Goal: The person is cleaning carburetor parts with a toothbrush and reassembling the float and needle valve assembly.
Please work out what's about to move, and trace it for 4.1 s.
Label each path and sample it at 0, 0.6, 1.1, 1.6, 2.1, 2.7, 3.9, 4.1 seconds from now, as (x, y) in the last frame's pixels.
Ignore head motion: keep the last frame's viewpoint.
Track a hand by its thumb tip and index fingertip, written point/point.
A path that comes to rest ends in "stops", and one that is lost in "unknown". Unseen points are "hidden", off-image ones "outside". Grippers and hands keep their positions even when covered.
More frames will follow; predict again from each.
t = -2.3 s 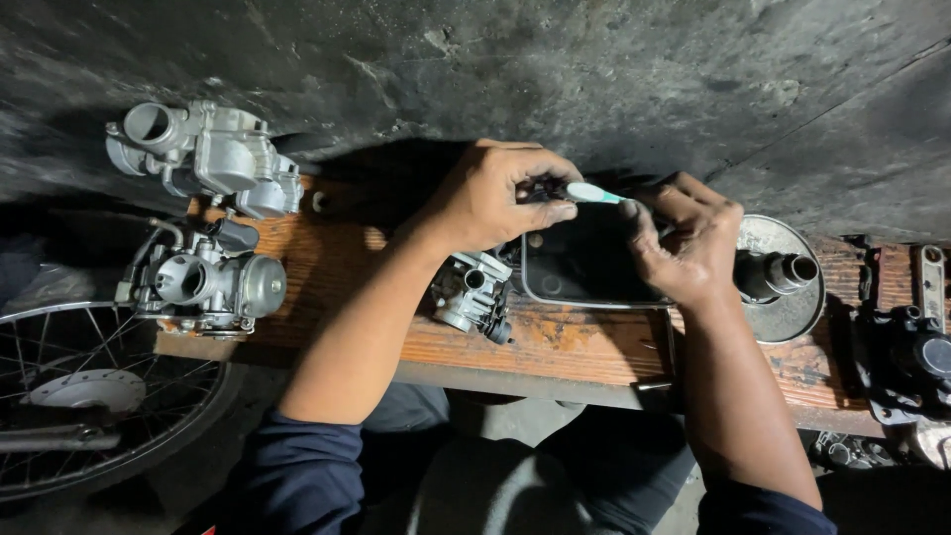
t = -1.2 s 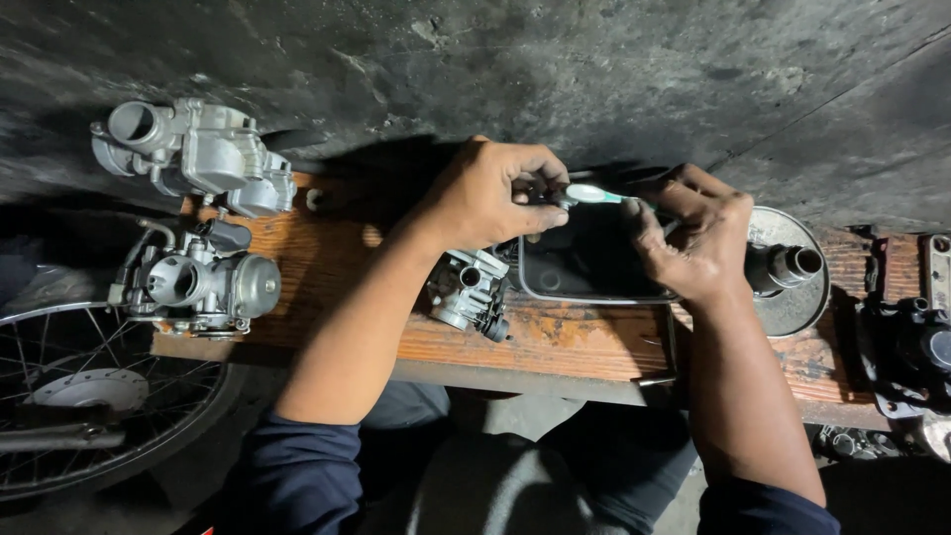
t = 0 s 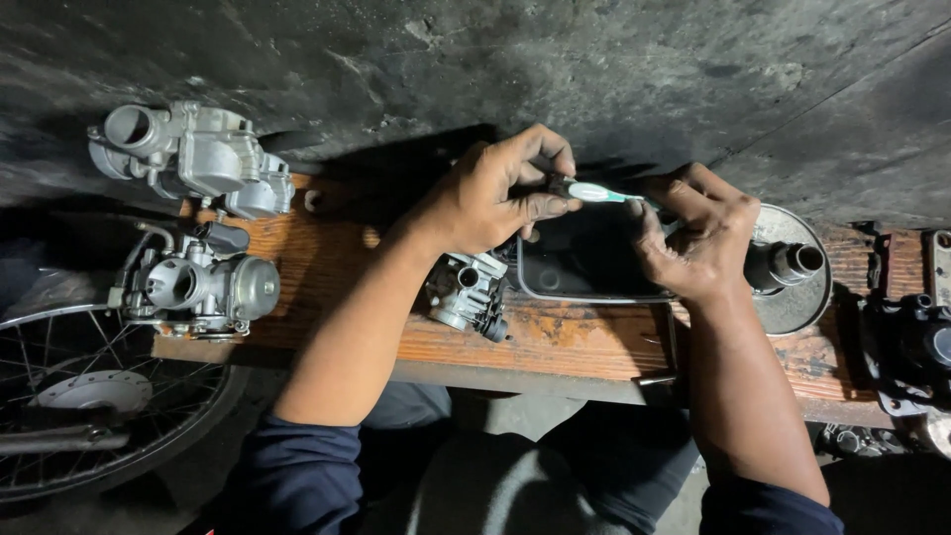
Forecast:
green and white toothbrush: (612, 195) (615, 201) (587, 219) (607, 208) (590, 220) (621, 203) stops
left hand: (575, 206)/(579, 174) (572, 185)/(565, 156) (574, 192)/(574, 152) (556, 178)/(559, 162) (564, 184)/(568, 174) (553, 172)/(569, 168) (571, 215)/(581, 175) (574, 211)/(583, 175)
right hand: (637, 206)/(635, 204) (634, 209)/(651, 198) (600, 238)/(614, 212) (621, 215)/(638, 204) (608, 224)/(617, 211) (632, 215)/(650, 197) (638, 219)/(649, 207) (642, 218)/(654, 207)

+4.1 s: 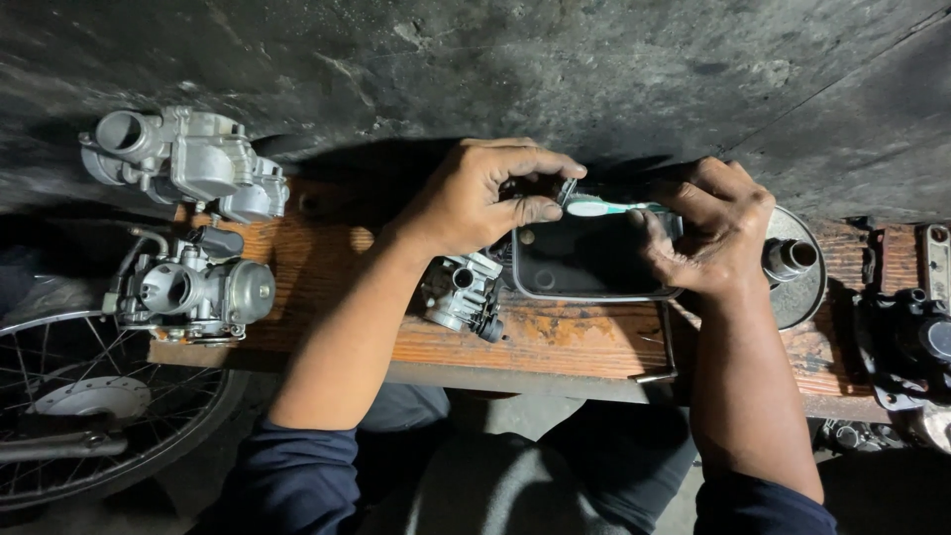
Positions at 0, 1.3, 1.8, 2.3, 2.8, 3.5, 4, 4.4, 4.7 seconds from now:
green and white toothbrush: (618, 208) hidden (634, 242) stops
small cylindrical metal valve piece with cap: (563, 190) (554, 216) (553, 223) (545, 249) (540, 237) (462, 282) stops
left hand: (567, 210)/(575, 175) (541, 234)/(568, 205) (543, 242)/(555, 217) (547, 270)/(552, 231) (477, 317)/(484, 228) (466, 347)/(454, 240) (466, 350)/(456, 241) (473, 346)/(465, 250) (475, 346)/(466, 253)
right hand: (635, 216)/(647, 205) (611, 250)/(621, 221) (593, 242)/(595, 204) (561, 256)/(555, 237) (548, 251)/(550, 225) (476, 295)/(476, 275) (474, 290)/(475, 275) (462, 293)/(474, 271) (458, 295)/(472, 270)

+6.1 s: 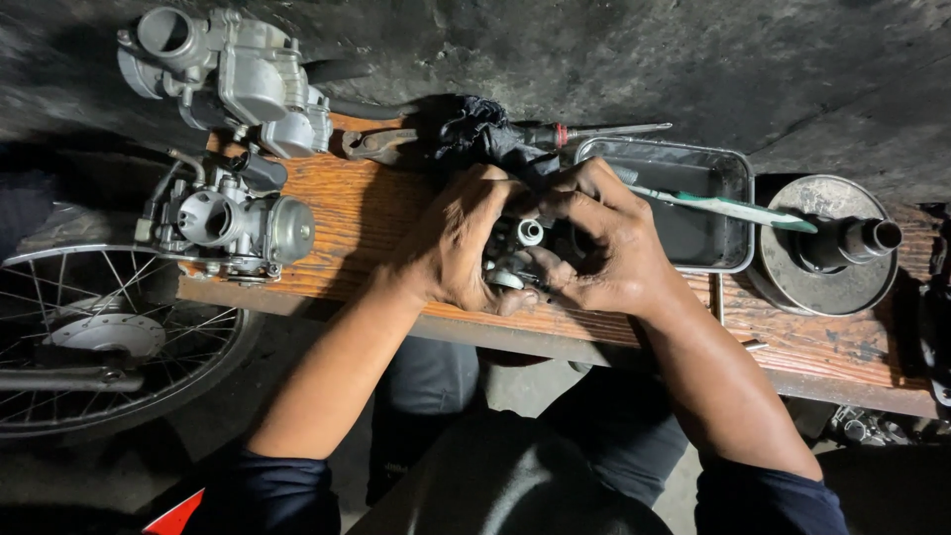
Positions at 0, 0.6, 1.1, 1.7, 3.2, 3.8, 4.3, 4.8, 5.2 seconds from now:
small cylindrical metal valve piece with cap: (529, 232) (532, 235) (529, 234) (530, 236) hidden hidden (560, 234) (547, 223) (527, 230)
right hand: (524, 250)/(540, 219) (531, 251)/(538, 226) (522, 254)/(535, 228) (515, 253)/(540, 223) (530, 260)/(552, 248) (555, 259)/(561, 248) (557, 225)/(552, 233) (544, 238)/(552, 214) (540, 242)/(540, 223)

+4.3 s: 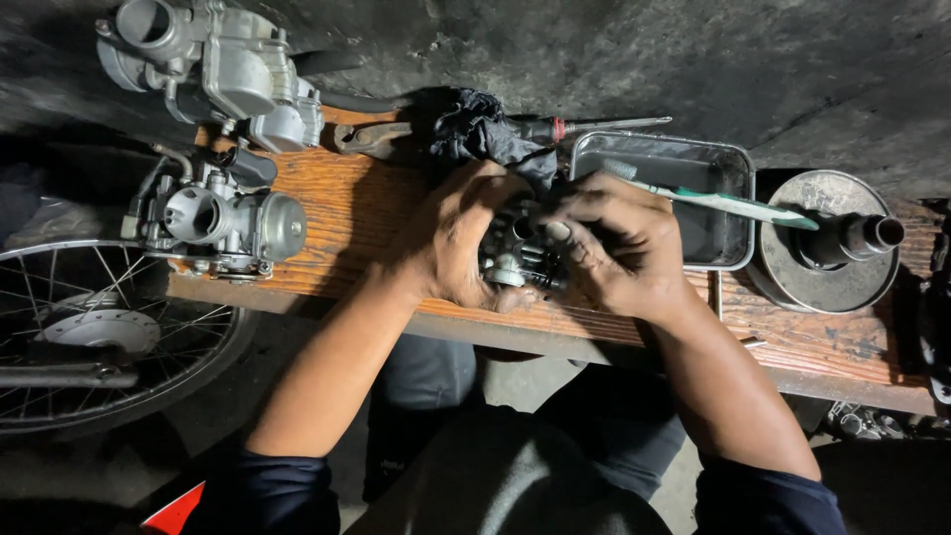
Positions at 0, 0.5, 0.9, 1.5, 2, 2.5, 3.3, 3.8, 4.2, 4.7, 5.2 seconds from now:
small cylindrical metal valve piece with cap: (556, 232) (543, 220) (523, 228) stops
left hand: (541, 295)/(532, 195) (545, 288)/(537, 194) (541, 294)/(529, 192) (536, 291)/(529, 195) (539, 292)/(532, 195) (539, 295)/(532, 193) (537, 300)/(529, 193) (533, 292)/(526, 199) (537, 290)/(523, 202) (538, 288)/(514, 220) (543, 296)/(530, 204)
right hand: (553, 222)/(548, 230) (540, 236)/(548, 211) (535, 240)/(536, 221) (532, 241)/(541, 227) (535, 246)/(544, 231) (528, 242)/(544, 225) (527, 241)/(540, 221) (517, 244)/(531, 219) (518, 240)/(521, 222) (521, 238)/(516, 223) (518, 246)/(521, 220)

